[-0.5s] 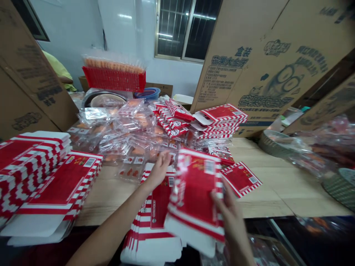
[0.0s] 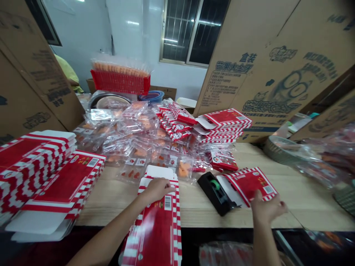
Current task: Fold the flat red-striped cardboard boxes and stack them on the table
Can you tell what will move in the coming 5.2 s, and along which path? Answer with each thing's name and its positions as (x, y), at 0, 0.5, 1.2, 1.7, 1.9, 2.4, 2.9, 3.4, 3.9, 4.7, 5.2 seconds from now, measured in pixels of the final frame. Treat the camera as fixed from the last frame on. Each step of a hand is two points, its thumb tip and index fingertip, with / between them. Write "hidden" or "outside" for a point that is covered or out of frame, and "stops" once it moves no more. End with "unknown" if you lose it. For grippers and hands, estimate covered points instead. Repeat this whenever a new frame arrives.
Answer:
red-striped cardboard box: (157, 225) (151, 221) (162, 214) (157, 223) (156, 224) (158, 231) (160, 234) (162, 237) (161, 239) (159, 239) (158, 240)
left hand: (175, 187)/(170, 189) (173, 195)/(159, 196) (157, 190)/(154, 172) (152, 187)/(156, 184) (149, 185)/(153, 189) (151, 190)/(154, 187) (153, 191)/(153, 183) (157, 196)/(161, 179) (156, 198)/(162, 187) (151, 195)/(158, 197) (154, 197)/(155, 200)
right hand: (253, 179)/(253, 179) (163, 215)/(152, 208) (177, 195)/(174, 194) (184, 190)/(176, 190) (183, 188)/(180, 176) (169, 190)/(168, 187) (164, 188)/(165, 189) (166, 193)/(168, 198) (161, 193)/(157, 197) (180, 214)/(173, 201) (187, 207)/(179, 207)

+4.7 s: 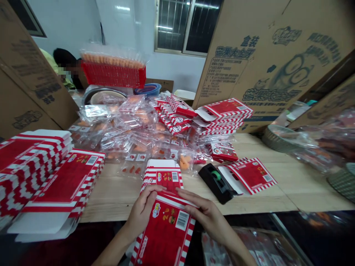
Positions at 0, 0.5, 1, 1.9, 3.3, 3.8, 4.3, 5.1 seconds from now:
red-striped cardboard box: (164, 232) (164, 233) (138, 217) (155, 233) (92, 131) (88, 128) stops
red-striped cardboard box: (165, 176) (165, 176) (165, 176) (165, 176) (165, 176) (166, 199) (167, 218) (171, 211)
left hand: (154, 190)/(161, 191) (157, 192)/(159, 194) (144, 172)/(140, 172) (175, 190)/(175, 193) (69, 123)/(60, 115) (168, 169)/(168, 165) (180, 179)/(168, 187) (168, 181)/(161, 160)
right hand: (184, 206)/(176, 194) (191, 199)/(183, 199) (231, 189)/(230, 194) (179, 206)/(173, 173) (264, 174)/(275, 179) (176, 188)/(177, 178) (174, 208)/(175, 189) (178, 199)/(171, 193)

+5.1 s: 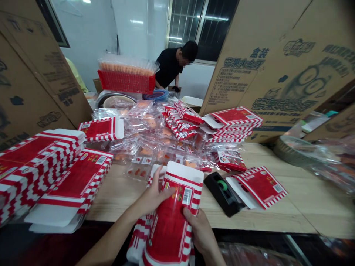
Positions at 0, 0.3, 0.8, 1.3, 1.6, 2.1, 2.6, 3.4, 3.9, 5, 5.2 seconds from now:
red-striped cardboard box: (175, 216) (171, 219) (169, 225) (171, 232) (172, 236) (173, 236) (171, 234) (167, 236) (156, 231) (144, 237) (146, 241)
left hand: (173, 185)/(167, 164) (163, 192)/(160, 174) (161, 188)/(164, 184) (162, 191)/(167, 191) (164, 192)/(169, 195) (163, 194)/(162, 183) (160, 194)/(165, 191) (152, 190)/(158, 188) (147, 184)/(144, 184) (168, 201)/(170, 201) (171, 203)/(172, 207)
right hand: (182, 205)/(175, 199) (198, 197)/(201, 183) (195, 188)/(193, 176) (187, 191)/(181, 184) (178, 192)/(173, 192) (177, 193)/(168, 187) (184, 195)/(179, 194) (190, 204)/(189, 199) (236, 192)/(238, 197) (181, 223)/(189, 233) (169, 219)/(176, 221)

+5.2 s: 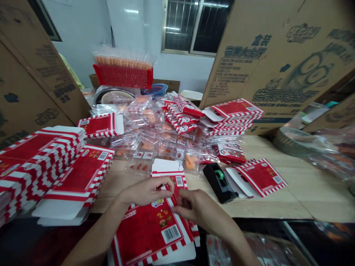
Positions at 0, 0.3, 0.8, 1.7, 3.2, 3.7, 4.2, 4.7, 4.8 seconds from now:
red-striped cardboard box: (151, 231) (147, 230) (114, 117) (108, 122) stops
red-striped cardboard box: (171, 171) (171, 171) (171, 171) (172, 209) (176, 216) (180, 224) (182, 227) (183, 230) (182, 231)
left hand: (173, 195)/(175, 198) (176, 203)/(175, 205) (86, 102)/(81, 96) (184, 175)/(168, 183) (163, 184)/(167, 183) (171, 190)/(177, 182) (170, 192)/(171, 180) (172, 197)/(179, 184) (172, 199)/(180, 191)
right hand: (172, 210)/(179, 211) (177, 222)/(170, 208) (182, 190)/(184, 185) (192, 198)/(178, 200) (203, 183)/(200, 168) (190, 189)/(185, 182) (192, 190)/(181, 184) (184, 192)/(176, 193) (188, 194)/(175, 193)

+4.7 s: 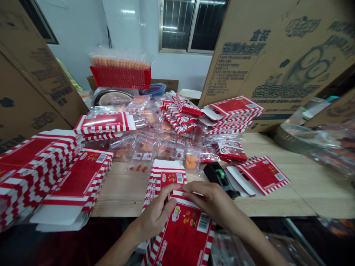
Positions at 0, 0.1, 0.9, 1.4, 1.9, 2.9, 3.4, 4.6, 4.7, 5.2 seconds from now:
red-striped cardboard box: (183, 233) (182, 235) (154, 213) (144, 226) (152, 234) (108, 150) (92, 119) stops
red-striped cardboard box: (169, 174) (169, 174) (169, 174) (169, 174) (169, 174) (169, 174) (170, 203) (175, 202) (173, 205) (172, 213)
left hand: (172, 199)/(179, 185) (172, 201)/(179, 192) (147, 168)/(148, 171) (159, 179)/(159, 186) (178, 198)/(180, 202) unknown
right hand: (184, 193)/(176, 195) (188, 196)/(174, 195) (228, 181)/(224, 180) (236, 197)/(233, 201) (187, 221)/(194, 237) (182, 192)/(181, 194) (180, 193)/(184, 184) (190, 197)/(184, 190) (191, 195)/(185, 188) (193, 196)/(202, 178)

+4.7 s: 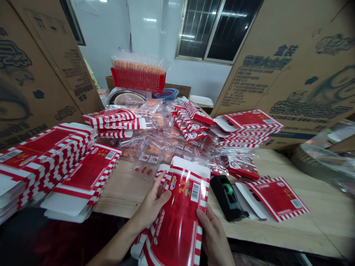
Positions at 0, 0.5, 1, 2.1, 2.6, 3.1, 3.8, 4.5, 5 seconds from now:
red-striped cardboard box: (179, 216) (177, 224) (176, 234) (178, 237) (171, 240) (169, 241) (174, 240) (167, 237) (145, 237)
left hand: (170, 191)/(168, 171) (165, 202)/(164, 180) (166, 195)/(169, 189) (167, 197)/(173, 193) (164, 196)/(171, 192) (166, 203)/(173, 194) (162, 201)/(167, 191) (154, 194)/(151, 189) (157, 196)/(157, 200)
right hand: (197, 208)/(190, 199) (199, 209)/(209, 191) (205, 204)/(196, 201) (199, 196)/(189, 185) (190, 207)/(185, 202) (182, 198)/(182, 198) (197, 200)/(193, 201) (231, 197)/(227, 196) (245, 220)/(241, 223)

